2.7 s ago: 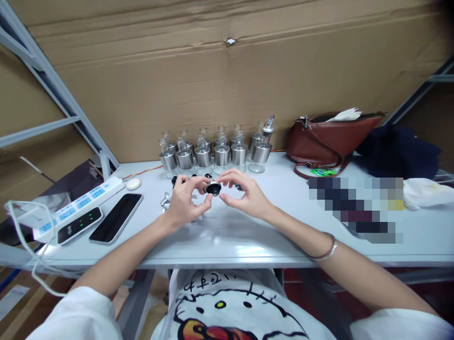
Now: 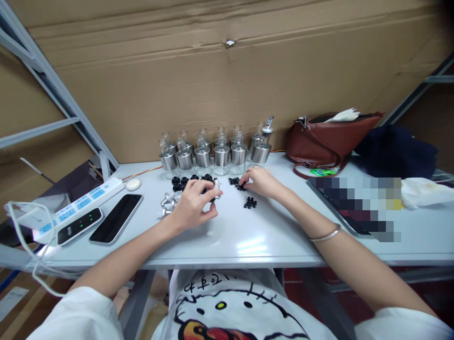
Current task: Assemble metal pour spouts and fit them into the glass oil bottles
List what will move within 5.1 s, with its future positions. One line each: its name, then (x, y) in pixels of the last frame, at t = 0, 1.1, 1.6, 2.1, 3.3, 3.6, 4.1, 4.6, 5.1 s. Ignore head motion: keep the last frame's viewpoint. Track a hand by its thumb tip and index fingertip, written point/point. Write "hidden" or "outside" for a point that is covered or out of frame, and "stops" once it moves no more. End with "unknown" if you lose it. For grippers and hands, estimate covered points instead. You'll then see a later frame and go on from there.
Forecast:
metal pour spout with black stopper: (215, 188) (214, 195) (214, 196) (214, 197) (210, 191) (210, 190) (211, 193) (211, 196) (212, 199)
black spout flip lid: (240, 184) (221, 196) (220, 195) (221, 196) (216, 190) (216, 189) (217, 190) (218, 193) (220, 199)
left hand: (210, 201)/(221, 195) (221, 203)/(219, 194) (220, 201)/(217, 195) (220, 202)/(217, 196) (215, 194)/(212, 189) (216, 196)/(213, 189) (217, 198)/(214, 192) (216, 201)/(216, 196) (218, 206)/(217, 199)
right hand: (246, 186)/(239, 186) (227, 198)/(225, 193) (225, 198)/(223, 193) (224, 198)/(223, 193) (219, 193)/(219, 189) (218, 193)/(219, 189) (220, 193)/(217, 189) (220, 199)/(216, 194) (221, 203)/(223, 198)

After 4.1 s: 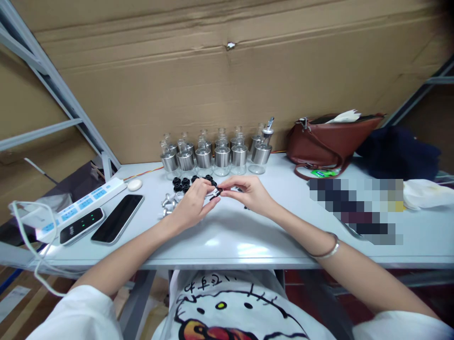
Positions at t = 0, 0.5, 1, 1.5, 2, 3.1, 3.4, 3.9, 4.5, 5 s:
metal pour spout with black stopper: (211, 194) (212, 197) (212, 200) (207, 190) (208, 190) (221, 167) (252, 128) (257, 125) (242, 160) (243, 150)
black spout flip lid: (218, 191) (219, 194) (220, 200) (220, 194) (220, 195) (229, 165) hidden hidden hidden hidden
glass oil bottle with steel sleeve: (239, 157) (239, 157) (239, 157) (239, 157) (239, 157) (239, 157) (239, 157) (234, 150) (227, 206) (230, 210)
left hand: (217, 199)/(215, 193) (217, 202)/(216, 197) (219, 207)/(218, 199) (213, 195)/(209, 184) (214, 197)/(210, 185) (213, 195)/(210, 178) (214, 201)/(217, 187) (228, 231)/(236, 215) (244, 247)/(237, 210) (240, 250)/(243, 226)
right hand: (220, 194)/(218, 190) (220, 200)/(217, 194) (221, 204)/(224, 199) (222, 203)/(223, 192) (222, 201)/(221, 192) (232, 155)/(233, 160) (240, 126)/(243, 127) (242, 126)/(249, 126) (219, 167)/(227, 170) (247, 144)/(245, 145)

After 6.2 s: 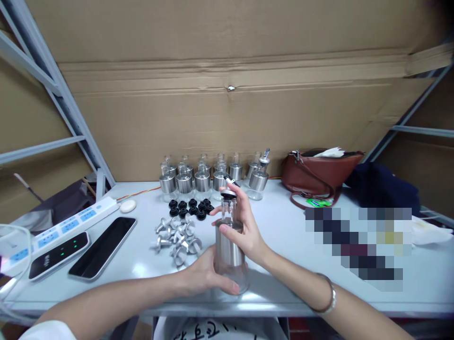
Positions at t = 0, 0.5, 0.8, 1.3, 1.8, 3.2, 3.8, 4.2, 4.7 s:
metal pour spout with black stopper: (228, 192) (226, 193) (226, 195) (228, 197) (256, 146) (241, 161) stops
black spout flip lid: hidden (229, 185) (230, 186) (226, 185) (258, 137) (242, 154) stops
glass oil bottle with steel sleeve: (231, 248) (229, 248) (229, 250) (230, 253) (243, 176) (239, 183) stops
metal pour spout: hidden hidden hidden hidden hidden (194, 230) (214, 227) (226, 240) (228, 247)
left hand: (242, 296)/(244, 264) (242, 291)/(245, 269) (246, 291)/(245, 270) (247, 295)/(245, 268) (239, 259)/(237, 246) (243, 268)/(240, 263) (222, 230)/(230, 246) (226, 239)/(220, 263) (231, 252)/(230, 273)
right hand: (219, 226)/(229, 186) (213, 231)/(224, 196) (215, 229)/(226, 201) (217, 233)/(228, 205) (237, 164)/(248, 148) (194, 230)/(197, 231) (223, 231)/(224, 230) (234, 226)/(237, 228) (245, 227)/(245, 229)

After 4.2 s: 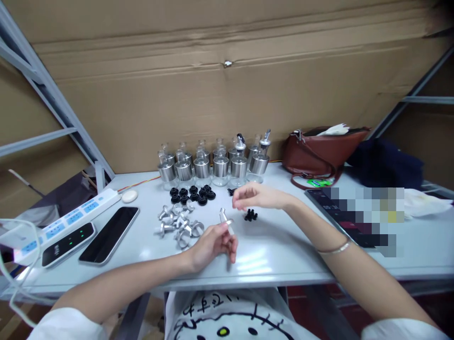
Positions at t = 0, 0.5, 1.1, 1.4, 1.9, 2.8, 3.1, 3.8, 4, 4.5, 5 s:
metal pour spout: (227, 222) (229, 229) (229, 230) (230, 231) (232, 232) (230, 188) (230, 186) (229, 184) (231, 186) (224, 197) (224, 201)
small black plug: hidden (247, 210) (232, 210) (232, 215) hidden hidden hidden hidden hidden hidden hidden
black rubber stopper: hidden hidden hidden hidden hidden hidden hidden (188, 192) (192, 193) (215, 200) (217, 202)
left hand: (228, 221)/(223, 243) (233, 232)/(233, 252) (233, 233)/(226, 246) (233, 234)/(225, 247) (235, 240)/(230, 250) (199, 193)/(205, 187) (200, 193)/(202, 185) (200, 191)/(200, 184) (203, 193)/(202, 188) (209, 207)/(211, 197) (210, 207)/(214, 206)
right hand: (235, 208)/(238, 210) (246, 210)/(246, 211) (231, 211)/(234, 209) (229, 216)/(237, 213) (236, 216)/(227, 227) (237, 184)/(231, 185) (236, 181)/(231, 183) (234, 181)/(231, 182) (232, 186)/(228, 184) (226, 197)/(225, 195) (227, 201)/(225, 199)

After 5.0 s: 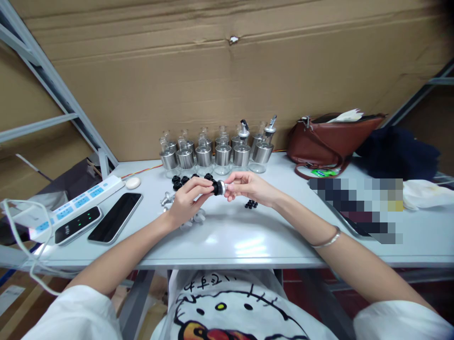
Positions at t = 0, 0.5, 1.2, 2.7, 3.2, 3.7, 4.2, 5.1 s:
metal pour spout: (225, 188) (224, 190) (223, 194) (217, 198) (219, 204) (219, 207) (220, 215) (222, 188)
black rubber stopper: (218, 188) (218, 190) (219, 190) (217, 187) (218, 194) (218, 197) (219, 204) (219, 191)
left hand: (211, 193)/(214, 192) (211, 197)/(218, 196) (212, 194)/(223, 190) (216, 199)/(214, 182) (217, 209)/(214, 197) (218, 214)/(214, 202) (219, 222)/(214, 209) (215, 198)/(220, 189)
right hand: (227, 188)/(226, 186) (226, 190)/(225, 189) (221, 193)/(224, 202) (222, 197)/(213, 183) (221, 208)/(218, 194) (224, 210)/(219, 199) (224, 215)/(214, 206) (217, 197)/(212, 186)

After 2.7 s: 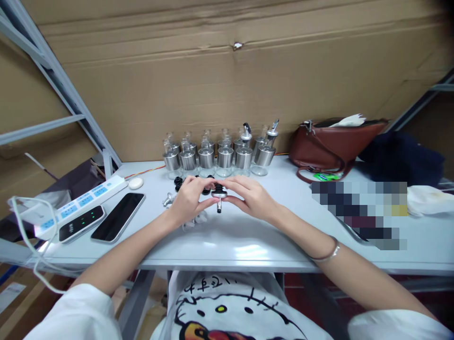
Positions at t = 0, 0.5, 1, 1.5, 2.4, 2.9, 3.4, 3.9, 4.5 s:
metal pour spout: (219, 199) (221, 206) (221, 208) (222, 216) (224, 190) (221, 186) (219, 186) stops
black rubber stopper: (219, 189) (220, 195) (220, 198) (222, 206) (221, 193) (222, 193) (219, 194) (216, 194) hidden
left hand: (219, 200)/(216, 183) (220, 211)/(216, 198) (220, 214)/(216, 203) (221, 223)/(216, 210) (217, 199)/(222, 190) (217, 198)/(218, 184) (220, 202)/(226, 184) (215, 196)/(223, 190) (214, 199)/(223, 196)
right hand: (224, 199)/(216, 184) (223, 209)/(220, 196) (226, 211)/(221, 201) (227, 216)/(217, 207) (219, 199)/(214, 188) (219, 199)/(219, 185) (223, 194)/(214, 187) (242, 170)/(236, 169) (243, 181)/(236, 181)

